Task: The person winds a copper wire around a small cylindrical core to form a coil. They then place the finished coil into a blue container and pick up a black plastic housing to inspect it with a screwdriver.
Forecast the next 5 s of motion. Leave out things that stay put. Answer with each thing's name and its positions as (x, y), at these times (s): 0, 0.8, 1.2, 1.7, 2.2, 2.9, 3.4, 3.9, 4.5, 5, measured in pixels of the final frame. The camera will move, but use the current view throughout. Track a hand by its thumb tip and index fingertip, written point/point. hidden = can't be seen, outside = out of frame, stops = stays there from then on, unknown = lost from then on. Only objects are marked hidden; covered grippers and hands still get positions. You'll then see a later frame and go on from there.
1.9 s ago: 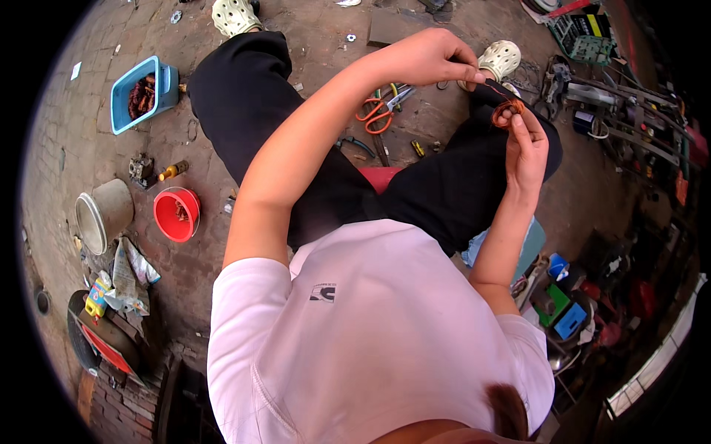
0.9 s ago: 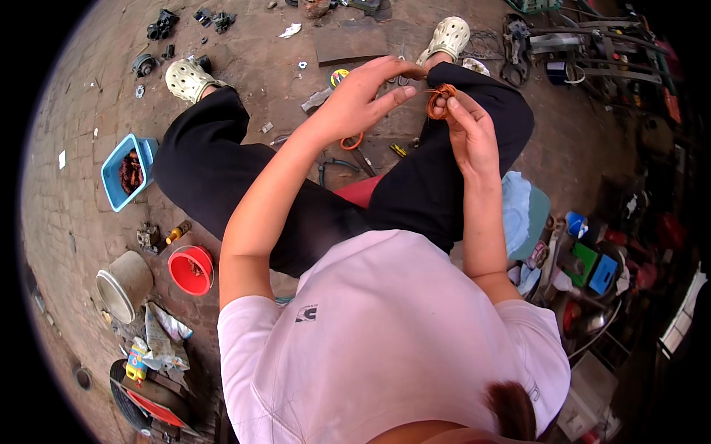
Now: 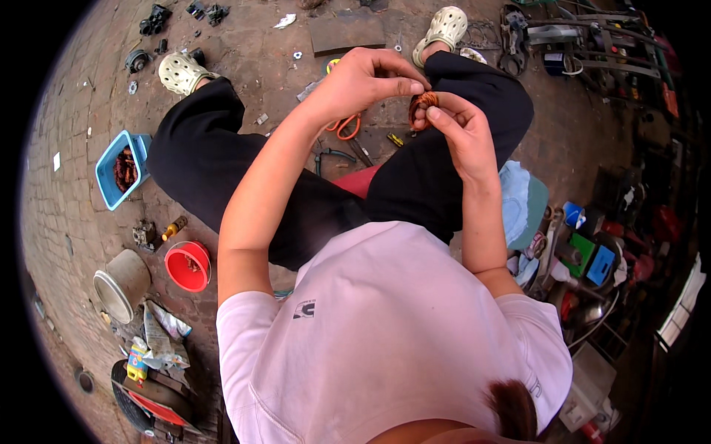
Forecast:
copper wire coil: (423, 105) (423, 100) (422, 101) (427, 99) (441, 96) (456, 78) (425, 83) (419, 99) (443, 119) (454, 127)
left hand: (414, 90)/(421, 83) (401, 88)/(407, 78) (404, 82)/(405, 75) (412, 83)/(408, 81) (425, 90)/(414, 92) (430, 92)/(422, 94) (419, 87)/(413, 86) (403, 62)/(401, 47) (441, 128)/(440, 115) (447, 136)/(442, 125)
right hand: (432, 110)/(420, 100) (425, 108)/(419, 100) (422, 109)/(418, 100) (432, 107)/(423, 97) (458, 99)/(445, 88) (454, 81)/(456, 72) (424, 93)/(424, 81) (422, 105)/(416, 96) (438, 132)/(437, 119) (456, 135)/(452, 124)

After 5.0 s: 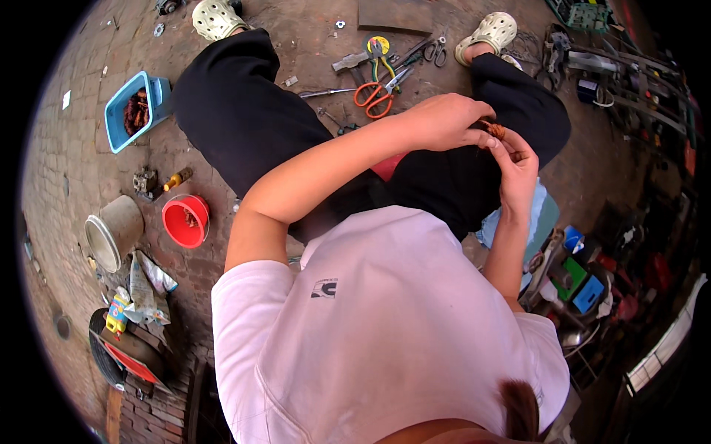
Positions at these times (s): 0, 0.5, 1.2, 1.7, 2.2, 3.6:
copper wire coil: (495, 132) (633, 180) (507, 96) (510, 85) (513, 84) (515, 82)
left hand: (488, 140)/(483, 126) outside/(409, 8) (489, 65)/(522, 58) (481, 94)/(489, 86) (487, 102)/(476, 100) (491, 101)/(482, 108)
right hand: (495, 140)/(493, 128) (633, 188)/(634, 178) (519, 102)/(509, 85) (527, 94)/(516, 79) (513, 89)/(515, 79) (506, 87)/(510, 80)

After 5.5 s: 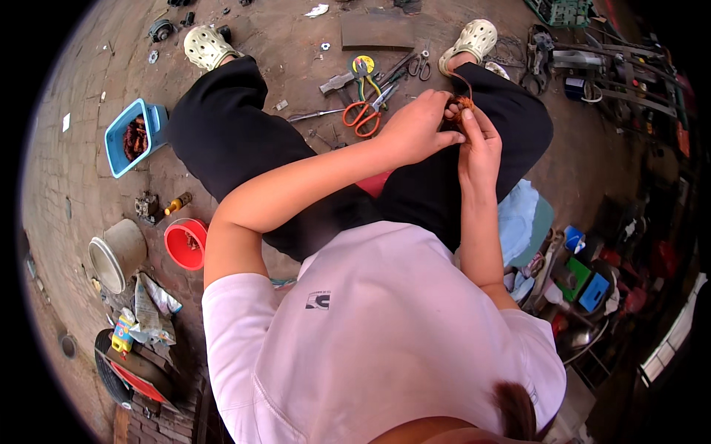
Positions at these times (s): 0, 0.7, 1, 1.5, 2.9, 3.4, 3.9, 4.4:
copper wire coil: (462, 108) (449, 102) (451, 105) (452, 96) (451, 89) (453, 87) (468, 120) (468, 127)
left hand: (459, 134)/(450, 97) (449, 118)/(448, 103) (453, 119)/(455, 106) (457, 113)/(459, 101) (458, 103)/(460, 90) (458, 101)/(461, 88) (455, 134)/(466, 124) (449, 136)/(455, 133)
right hand: (468, 111)/(461, 101) (455, 110)/(447, 98) (461, 109)/(452, 101) (469, 111)/(462, 99) (471, 112)/(466, 92) (467, 107)/(469, 90) (447, 120)/(473, 107) (445, 116)/(471, 121)

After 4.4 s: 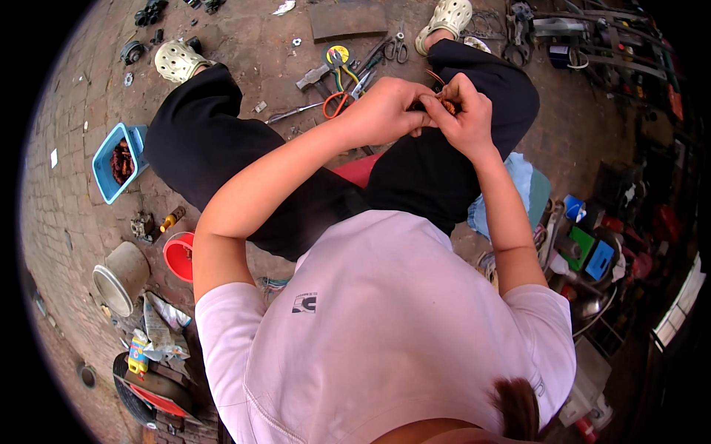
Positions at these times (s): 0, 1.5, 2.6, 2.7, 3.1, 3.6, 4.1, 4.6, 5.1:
copper wire coil: (447, 105) (437, 97) (457, 104) (459, 100) (459, 77) (449, 100) (454, 76) (456, 87) (442, 83)
left hand: (427, 118)/(433, 113) (439, 115)/(436, 101) (436, 92)/(446, 86) (436, 94)/(445, 86) (445, 113)/(444, 108) (434, 81)/(438, 78) (449, 95)/(441, 71) (447, 101)/(464, 68) (434, 91)/(442, 76)
right hand: (421, 98)/(448, 99) (444, 80)/(451, 95) (476, 76)/(474, 97) (477, 71)/(472, 91) (476, 60)/(476, 78) (473, 70)/(467, 87) (483, 57)/(472, 77) (477, 64)/(471, 88) (460, 61)/(458, 85)

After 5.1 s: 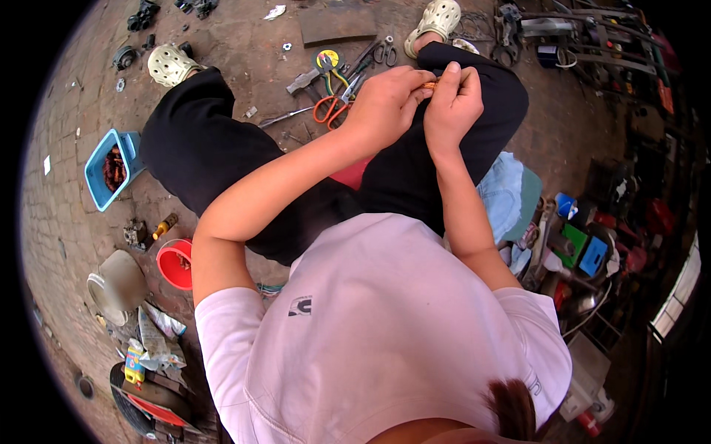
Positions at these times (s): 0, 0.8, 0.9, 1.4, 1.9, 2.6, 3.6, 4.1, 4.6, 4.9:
copper wire coil: (432, 84) (429, 100) (424, 92) (434, 74) (422, 90) (438, 73) (434, 91) (439, 78) (429, 96) (432, 78)
left hand: (424, 92)/(431, 78) (423, 101)/(429, 91) (424, 99)/(429, 86) (423, 110)/(426, 107) (412, 83)/(415, 73) (432, 104)/(433, 100) (417, 81)/(410, 78) (437, 106)/(427, 109) (427, 86)/(427, 87) (430, 94)/(431, 105)
right hand: (449, 63)/(447, 86) (439, 76)/(439, 96) (440, 73)/(437, 95) (458, 59)/(445, 83) (439, 71)/(442, 87) (464, 60)/(451, 81) (454, 73)/(452, 84) (464, 62)/(454, 81) (450, 65)/(437, 94) (457, 56)/(438, 81)

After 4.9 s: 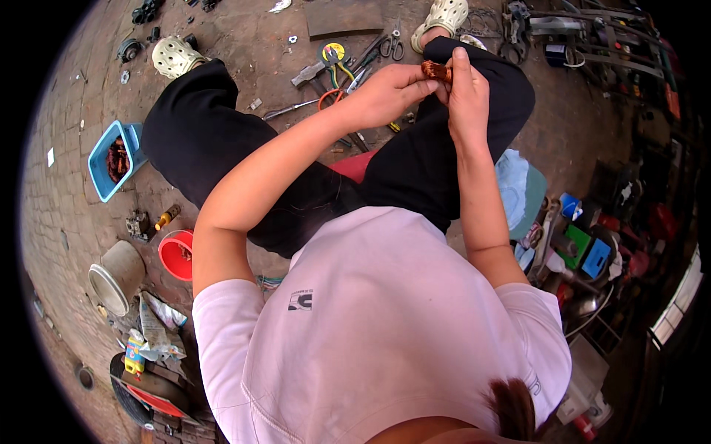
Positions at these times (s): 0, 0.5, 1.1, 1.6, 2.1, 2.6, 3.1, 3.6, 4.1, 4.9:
copper wire coil: (437, 72) (439, 68) (428, 91) (430, 80) (432, 70) (437, 66) (439, 69) (447, 101) (432, 125) (454, 96)
left hand: (434, 88)/(435, 99) (437, 97)/(432, 102) (404, 65)/(413, 57) (430, 98)/(434, 68) (431, 86)/(436, 73) (426, 84)/(428, 74) (427, 102)/(428, 97) (427, 86)/(442, 84) (435, 108)/(434, 108) (449, 110)/(455, 102)
right hand: (462, 51)/(443, 75) (463, 50)/(452, 73) (442, 65)/(446, 94) (446, 56)/(433, 78) (452, 54)/(431, 73) (456, 52)/(439, 74) (460, 55)/(443, 75) (465, 78)/(454, 98) (446, 101)/(442, 122) (488, 83)/(464, 102)

